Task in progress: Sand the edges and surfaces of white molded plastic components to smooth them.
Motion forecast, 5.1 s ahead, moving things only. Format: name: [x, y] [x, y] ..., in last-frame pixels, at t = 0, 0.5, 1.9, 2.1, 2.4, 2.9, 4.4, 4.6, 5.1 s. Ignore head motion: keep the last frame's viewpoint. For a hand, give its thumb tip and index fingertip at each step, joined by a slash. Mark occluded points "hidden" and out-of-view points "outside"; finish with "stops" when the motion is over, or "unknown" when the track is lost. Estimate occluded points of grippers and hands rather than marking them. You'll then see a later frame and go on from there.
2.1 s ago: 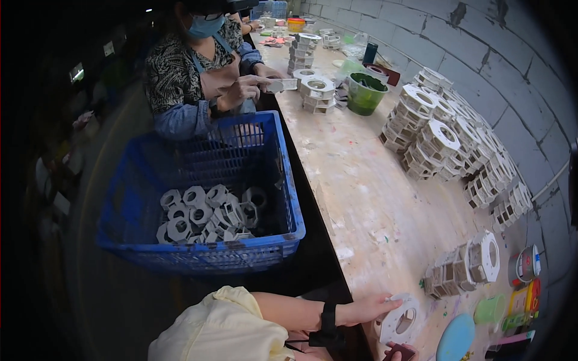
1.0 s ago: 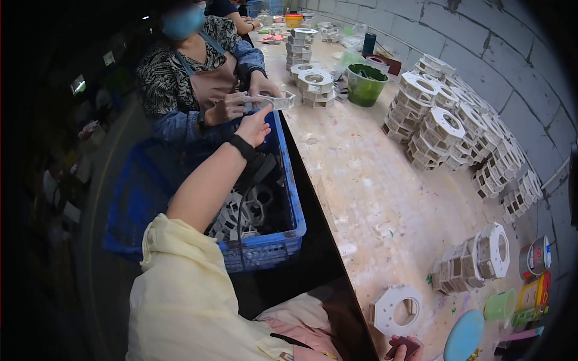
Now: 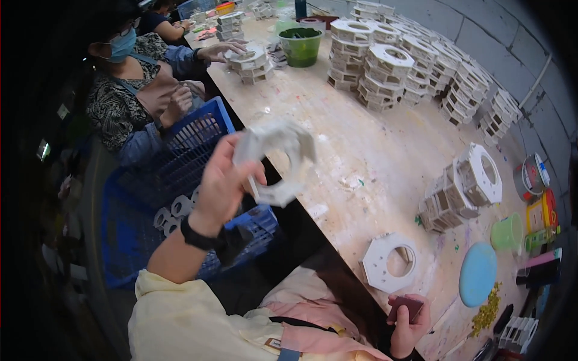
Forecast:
white octagonal plastic component: [275, 162] [347, 265] [353, 311] [352, 318] [355, 318] [358, 320] [349, 334] stops
dark red sandpaper pad: [406, 310] [385, 303] [379, 335] [396, 328] [382, 335] [408, 325] [401, 337] stops
left hand: [251, 163]/[252, 141] [340, 291]/[344, 253] [355, 339]/[371, 311] [354, 342]/[372, 314] [354, 341]/[371, 315] [358, 342]/[375, 307] [376, 331]/[385, 321] [378, 333]/[383, 323] [374, 336]/[382, 325]
right hand: [403, 304]/[407, 296] [379, 301]/[382, 292] [375, 331]/[381, 321] [389, 324]/[398, 314] [377, 332]/[383, 323] [406, 320]/[414, 313] [398, 336]/[399, 331] stops

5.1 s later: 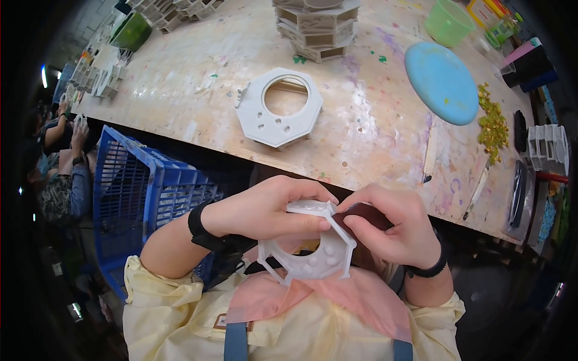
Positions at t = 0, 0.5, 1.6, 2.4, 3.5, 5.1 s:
white octagonal plastic component: [306, 242] [307, 243] [308, 243] [291, 204] [299, 198] [297, 235]
dark red sandpaper pad: [363, 219] [377, 224] [364, 233] [360, 212] [349, 207] [360, 212]
left hand: [322, 230]/[334, 209] [320, 230]/[332, 207] [319, 241]/[330, 213] [296, 234]/[283, 182] [302, 231]/[288, 188] [303, 203]/[312, 189]
right hand: [354, 222]/[349, 211] [368, 225]/[363, 212] [353, 233]/[342, 223] [347, 209]/[350, 183] [346, 192]/[348, 176] [353, 209]/[346, 197]

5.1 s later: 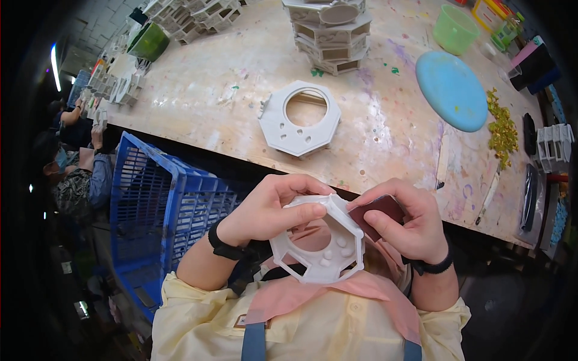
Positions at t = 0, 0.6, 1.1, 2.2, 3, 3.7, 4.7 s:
white octagonal plastic component: [317, 238] [321, 246] [322, 245] [329, 248] [323, 248] [315, 258] [304, 234]
dark red sandpaper pad: [377, 217] [380, 229] [397, 233] [371, 231] [388, 195] [413, 235] [341, 246]
left hand: [323, 208]/[332, 195] [332, 218]/[341, 207] [328, 226]/[335, 212] [333, 234]/[346, 217] [326, 227]/[338, 210] [314, 233]/[323, 221] [306, 251]/[302, 218]
right hand: [370, 214]/[363, 202] [368, 224]/[361, 215] [388, 240]/[382, 234] [366, 235]/[356, 226] [380, 191]/[377, 174] [411, 235]/[414, 214] [334, 243]/[332, 227]

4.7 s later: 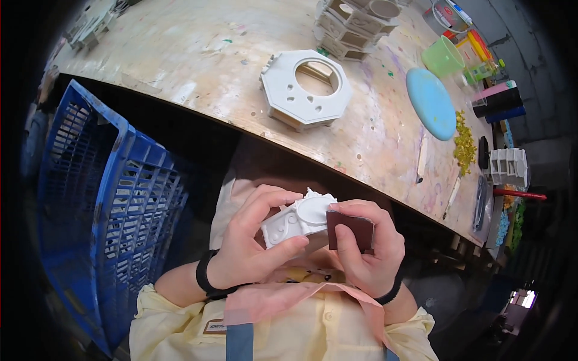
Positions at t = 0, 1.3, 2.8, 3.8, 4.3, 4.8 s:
white octagonal plastic component: [300, 219] [304, 247] [294, 207] [303, 212] [308, 208] [293, 193]
dark red sandpaper pad: [350, 231] [355, 232] [342, 234] [339, 242] [335, 249] [346, 248]
left hand: [302, 241]/[299, 199] [312, 224]/[320, 208] [293, 250]/[272, 206] [297, 257]/[278, 212] [299, 253]/[283, 202] [287, 248]/[294, 212]
right hand: [338, 229]/[344, 209] [350, 235]/[343, 225] [338, 234]/[316, 215] [333, 247]/[315, 225] [328, 256]/[310, 218] [345, 255]/[311, 221]

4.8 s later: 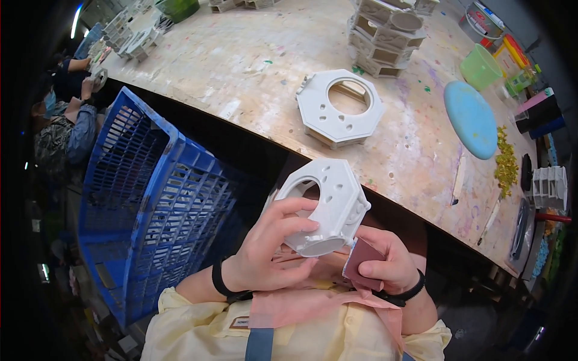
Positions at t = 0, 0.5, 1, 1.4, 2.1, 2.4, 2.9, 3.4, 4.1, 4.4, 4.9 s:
white octagonal plastic component: [321, 206] [326, 189] [353, 148] [374, 152] [387, 180] [383, 182] [380, 201] [371, 205] [330, 180] [350, 173] [359, 187]
dark red sandpaper pad: [365, 264] [378, 257] [417, 227] [428, 215] [442, 209] [439, 207] [437, 212] [428, 213] [409, 191] [421, 178] [417, 174]
left hand: [311, 256]/[316, 223] [322, 247]/[342, 220] [355, 199]/[375, 175] [362, 187]/[365, 141] [349, 218]/[352, 199] [344, 214]/[346, 196] [338, 197]/[345, 187] [334, 213]/[340, 192] [297, 185]/[307, 165] [304, 160]/[326, 158] [325, 179]/[343, 161]
right hand: [361, 270]/[337, 234] [375, 262]/[350, 225] [413, 225]/[405, 202] [428, 205]/[426, 189] [444, 198]/[439, 186] [441, 198]/[436, 183] [437, 204]/[433, 189] [425, 205]/[423, 189] [400, 181]/[397, 158] [409, 178]/[405, 157] [403, 169]/[392, 146]

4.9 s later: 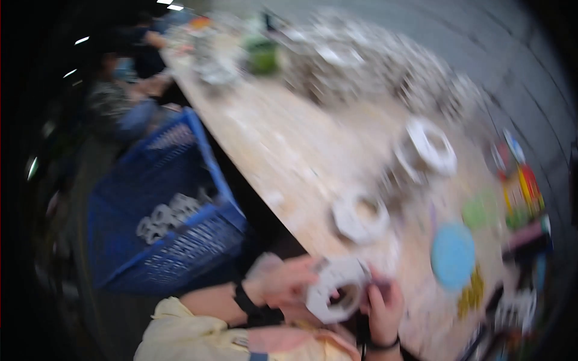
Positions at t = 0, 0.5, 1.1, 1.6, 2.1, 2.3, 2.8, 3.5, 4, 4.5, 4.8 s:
white octagonal plastic component: [338, 289] [293, 237] [299, 243] [298, 246] [284, 253] [282, 263] [291, 275] [291, 277] [283, 272] [286, 274] [286, 277]
dark red sandpaper pad: [379, 292] [365, 280] [334, 282] [348, 281] [345, 275] [339, 273] [328, 276] stops
left hand: [318, 278]/[336, 268] [265, 249]/[286, 226] [269, 239]/[297, 236] [276, 252]/[298, 246] [259, 242]/[287, 238] [258, 247]/[290, 250] [280, 266]/[304, 271] [280, 253]/[306, 268] [276, 259]/[301, 262] [280, 268]/[303, 264] [285, 280]/[304, 268]
right hand: [371, 287]/[370, 270] [361, 278]/[364, 264] [328, 279]/[332, 268] [341, 277]/[348, 266] [337, 273]/[345, 259] [331, 271]/[339, 258] [320, 273]/[327, 259] stops

